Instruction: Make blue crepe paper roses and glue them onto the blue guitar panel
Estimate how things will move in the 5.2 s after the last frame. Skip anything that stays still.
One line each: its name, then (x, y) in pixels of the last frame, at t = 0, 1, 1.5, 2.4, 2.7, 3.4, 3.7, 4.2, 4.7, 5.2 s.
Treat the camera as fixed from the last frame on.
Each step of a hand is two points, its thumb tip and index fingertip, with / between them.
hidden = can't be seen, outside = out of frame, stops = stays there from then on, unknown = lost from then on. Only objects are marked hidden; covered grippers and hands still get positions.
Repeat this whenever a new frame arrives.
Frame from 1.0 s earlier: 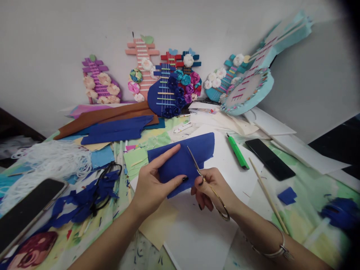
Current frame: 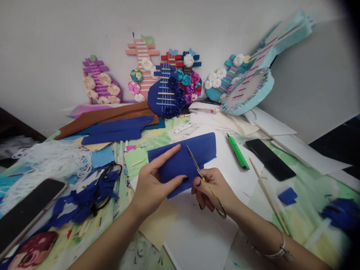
gold-handled scissors: (203, 179) (206, 178) (206, 176) (206, 175) (205, 175) (205, 175) (207, 175) (204, 187) (201, 190) (201, 191)
blue crepe paper sheet: (183, 160) (184, 161) (186, 163) (187, 164) (187, 164) (186, 164) (185, 163) (185, 180) (180, 176) (176, 165)
left hand: (186, 175)/(178, 146) (190, 177)/(178, 143) (192, 181)/(182, 146) (192, 183)/(183, 147) (192, 182)/(183, 147) (192, 182)/(183, 147) (191, 179)/(179, 144) (173, 164)/(177, 152) (176, 165)/(171, 153) (175, 165)/(167, 148)
right hand: (188, 179)/(195, 193) (197, 173)/(196, 194) (196, 173)/(199, 192) (196, 171)/(198, 191) (195, 171)/(198, 190) (193, 171)/(197, 190) (196, 171)/(197, 186) (188, 193)/(196, 192) (184, 197)/(191, 198) (184, 190)/(190, 203)

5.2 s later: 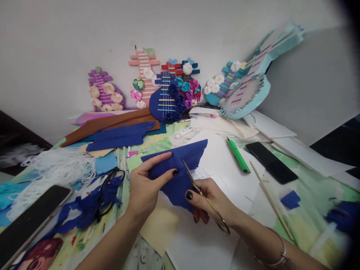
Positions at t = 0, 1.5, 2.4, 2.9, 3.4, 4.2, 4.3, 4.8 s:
gold-handled scissors: (202, 195) (201, 189) (208, 188) (212, 199) (213, 208) stops
blue crepe paper sheet: (177, 170) (184, 177) (179, 177) (182, 192) (188, 200) stops
left hand: (176, 170)/(168, 154) (182, 173)/(177, 159) (182, 179)/(178, 162) (179, 194)/(180, 179) (187, 205)/(189, 189) stops
right hand: (184, 194)/(192, 207) (185, 192)/(189, 198) (196, 190)/(198, 204) (205, 212)/(199, 208) (206, 225)/(210, 222) (204, 222)/(209, 220) (204, 222)/(209, 221) (205, 222)/(206, 219)

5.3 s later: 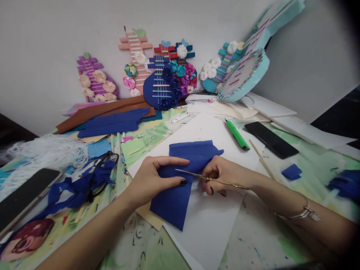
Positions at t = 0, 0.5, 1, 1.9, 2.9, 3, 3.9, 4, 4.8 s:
left hand: (184, 179)/(188, 163) (185, 179)/(189, 164) (183, 173)/(186, 159) (179, 169)/(180, 153) (180, 168)/(177, 157) (181, 170)/(179, 159) (187, 180)/(188, 165) stops
right hand: (202, 195)/(207, 194) (202, 195)/(208, 195) (203, 191)/(209, 193) (204, 184)/(208, 185) (203, 192)/(204, 191) (203, 193)/(204, 192) (200, 197)/(206, 195) stops

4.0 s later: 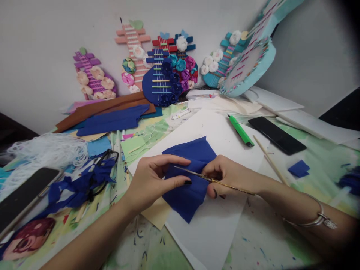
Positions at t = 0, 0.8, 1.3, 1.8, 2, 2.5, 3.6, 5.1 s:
gold-handled scissors: (211, 180) (210, 179) (211, 176) (213, 179) (213, 179) (213, 180) (211, 180) (207, 174)
blue crepe paper sheet: (190, 171) (190, 170) (188, 168) (190, 166) (191, 166) (191, 166) (192, 166) (192, 161)
left hand: (189, 179)/(189, 163) (189, 179)/(190, 163) (184, 172)/(184, 156) (184, 173)/(184, 160) (185, 174)/(187, 163) (186, 175)/(188, 166) (186, 176)/(188, 166) (180, 166)/(178, 146)
right hand: (202, 197)/(209, 194) (201, 198)/(210, 194) (203, 191)/(209, 191) (209, 196)/(210, 193) (208, 196)/(211, 193) (205, 200)/(210, 194) (205, 203)/(213, 195) (192, 195)/(213, 183)

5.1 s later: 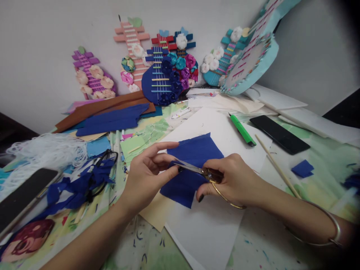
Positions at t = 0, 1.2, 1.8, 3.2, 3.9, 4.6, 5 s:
gold-handled scissors: (208, 175) (209, 174) (208, 173) (208, 174) (208, 174) (212, 164) (216, 157)
left hand: (180, 166)/(179, 146) (182, 166)/(179, 147) (182, 165)/(178, 148) (186, 170)/(184, 151) (186, 170)/(183, 151) (184, 165)/(179, 148) (177, 156)/(173, 146)
right hand: (193, 197)/(214, 184) (191, 193)/(208, 180) (192, 193)/(210, 180) (193, 193)/(210, 179) (194, 197)/(211, 178) (194, 179)/(213, 175) (202, 167)/(202, 165)

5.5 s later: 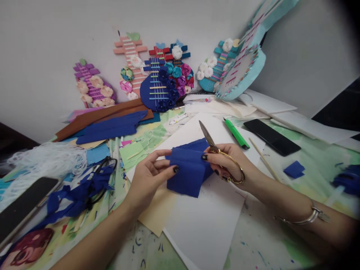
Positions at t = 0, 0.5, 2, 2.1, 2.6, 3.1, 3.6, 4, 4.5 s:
gold-handled scissors: (216, 151) (214, 154) (213, 160) (213, 159) (205, 170) (207, 174) (205, 179) stops
blue crepe paper sheet: (198, 148) (194, 181) (187, 168) stops
small blue crepe paper square: (187, 173) (175, 160) (190, 174) (188, 172) (173, 175) (146, 153) stops
left hand: (178, 165)/(174, 153) (171, 161)/(167, 152) (182, 180)/(189, 159) (183, 182)/(191, 163) (193, 178)/(189, 166) (161, 155)/(148, 137) (168, 158)/(155, 139) stops
right hand: (203, 156)/(205, 159) (201, 159)/(201, 161) (196, 168)/(207, 175) (199, 165)/(210, 173) (191, 176)/(194, 177) (197, 177)/(196, 186) (191, 186)/(197, 192) stops

